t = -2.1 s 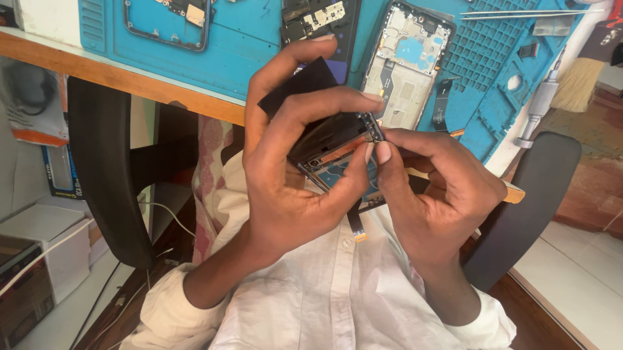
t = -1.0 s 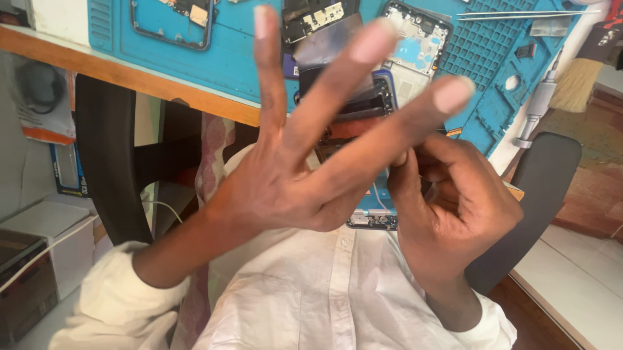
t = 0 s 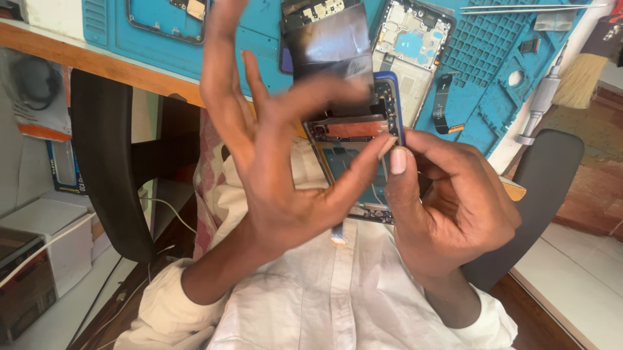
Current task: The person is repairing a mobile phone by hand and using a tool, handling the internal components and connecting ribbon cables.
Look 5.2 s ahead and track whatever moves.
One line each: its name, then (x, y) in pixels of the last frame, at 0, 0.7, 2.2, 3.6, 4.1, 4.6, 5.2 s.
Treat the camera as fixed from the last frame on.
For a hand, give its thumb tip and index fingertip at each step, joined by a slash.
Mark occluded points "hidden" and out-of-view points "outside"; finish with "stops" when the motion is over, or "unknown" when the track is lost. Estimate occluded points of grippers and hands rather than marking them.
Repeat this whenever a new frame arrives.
opened blue smartphone: (358, 148) (348, 148) (340, 149) (345, 155) (345, 156) (339, 157) (340, 160)
left hand: (377, 140)/(346, 96) (380, 130)/(355, 62) (361, 133)/(356, 92) (364, 141)/(363, 114) (369, 139)/(367, 110) (370, 140)/(359, 111) (363, 136)/(355, 112)
right hand: (399, 144)/(414, 128) (396, 141)/(407, 125) (389, 126)/(396, 115) (388, 129)/(395, 119) (388, 129)/(398, 119) (384, 133)/(393, 123) (384, 133)/(393, 125)

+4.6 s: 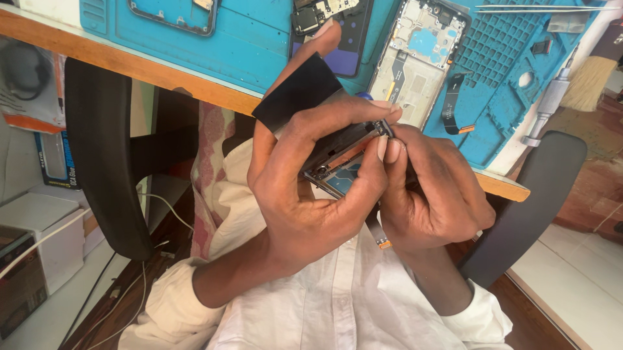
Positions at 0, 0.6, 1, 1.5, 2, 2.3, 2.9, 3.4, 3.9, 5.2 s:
opened blue smartphone: (349, 157) (348, 160) (348, 160) (355, 158) (353, 160) (353, 158) (352, 158) (366, 136) (399, 109) (405, 105)
left hand: (382, 140)/(374, 110) (375, 136)/(369, 110) (379, 140)/(373, 111) (380, 131)/(375, 104) (377, 130)/(373, 107) (378, 134)/(374, 109) (381, 138)/(376, 116) (380, 145)/(405, 117) (388, 88)/(401, 66) (403, 103)/(433, 70)
right hand: (394, 132)/(404, 122) (394, 133)/(404, 124) (393, 134)/(406, 123) (396, 132)/(407, 123) (394, 133)/(406, 125) (396, 131)/(406, 122) (393, 131)/(406, 124) (415, 122)/(422, 116) (450, 86)/(459, 65) (460, 96)/(464, 77)

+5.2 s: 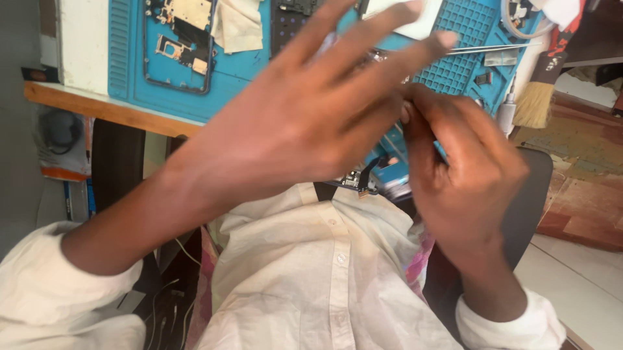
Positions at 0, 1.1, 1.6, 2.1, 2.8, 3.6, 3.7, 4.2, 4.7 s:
opened blue smartphone: (372, 126) (409, 113) (399, 113) (398, 116) (388, 115) (410, 124) (406, 127) (391, 128) (401, 145)
left hand: (370, 125)/(388, 95) (356, 95)/(409, 57) (361, 96)/(391, 56) (363, 97)/(392, 55) (356, 117)/(375, 62) (391, 136)/(400, 89) (385, 129)/(404, 89) (368, 109)/(388, 71) (385, 119)/(415, 96)
right hand: (420, 115)/(418, 98) (391, 183)/(411, 161) (374, 179)/(402, 174) (388, 188)/(404, 169) (371, 188)/(394, 177) (400, 199)/(420, 182) (397, 188)/(418, 175) (379, 180)/(396, 168) (391, 194)/(418, 185)

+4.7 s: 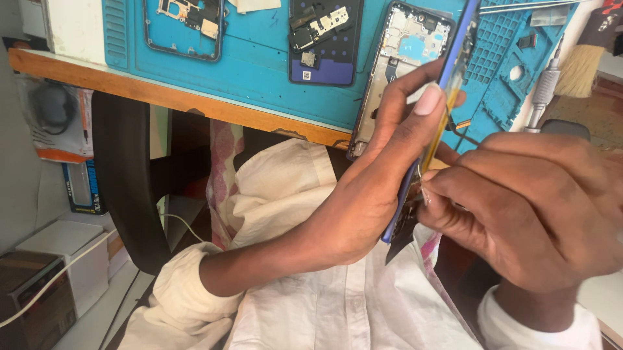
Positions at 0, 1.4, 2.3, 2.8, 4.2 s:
opened blue smartphone: (436, 122) (417, 143) (407, 132) (408, 102) (409, 112)
left hand: (426, 90)/(451, 66) (394, 104)/(433, 118) (385, 93)/(425, 125) (361, 108)/(392, 52) (363, 82)/(406, 52)
right hand: (420, 177)/(453, 167) (406, 159)/(399, 153) (383, 171)/(397, 153) (394, 208)/(426, 186) (353, 261)/(395, 186)

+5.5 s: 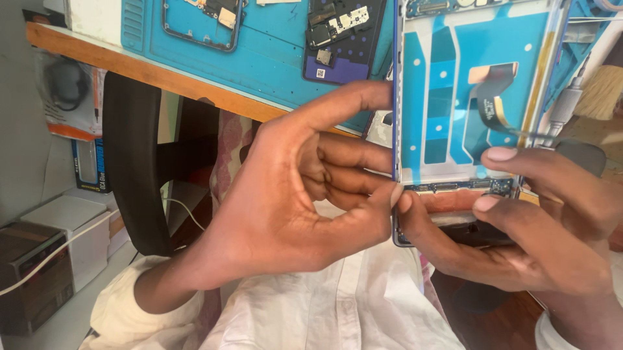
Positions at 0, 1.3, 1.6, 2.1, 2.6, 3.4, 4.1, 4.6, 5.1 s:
opened blue smartphone: (469, 109) (432, 143) (415, 262) (414, 280) (412, 279) (410, 238) (430, 159) (423, 150) (419, 183)
left hand: (391, 208)/(396, 93) (402, 215)/(334, 137) (295, 280)/(378, 181) (393, 226)/(421, 140) (389, 223)/(421, 137) (289, 227)/(406, 172) (388, 230)/(342, 175) (395, 218)/(356, 175) (385, 230)/(313, 174)
right hand: (422, 220)/(479, 196) (461, 200)/(533, 136) (529, 192)/(483, 175) (518, 186)/(477, 193) (528, 228)/(483, 191) (487, 212)/(483, 172) (405, 204)/(386, 167) (406, 189)/(386, 152) (441, 179)/(409, 159)

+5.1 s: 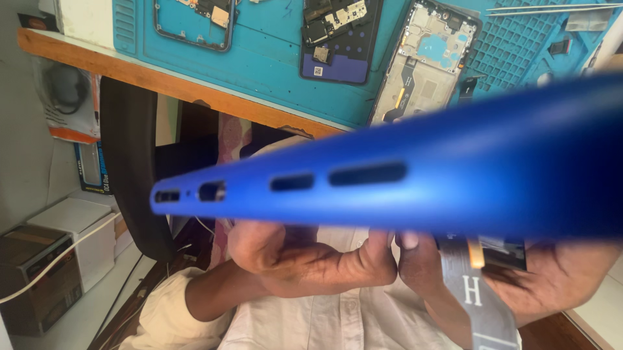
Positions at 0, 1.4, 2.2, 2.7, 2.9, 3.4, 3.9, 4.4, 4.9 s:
opened blue smartphone: (419, 180) (415, 231) (452, 127) (430, 12) (422, 8) (412, 10) (398, 17) stops
left hand: (382, 232)/(307, 175) (357, 267)/(373, 153) (427, 229)/(379, 113) (402, 142)/(372, 28) (398, 135)/(356, 15) (386, 121)/(354, 12) (384, 121)/(355, 38) (384, 116)/(349, 20) (374, 109)/(354, 24)
right hand: (442, 175)/(410, 154) (405, 213)/(399, 186) (514, 209)/(561, 137) (444, 165)/(510, 44) (436, 162)/(501, 41) (424, 162)/(495, 45) (417, 153)/(489, 51) (419, 149)/(495, 43) (416, 151)/(495, 48)

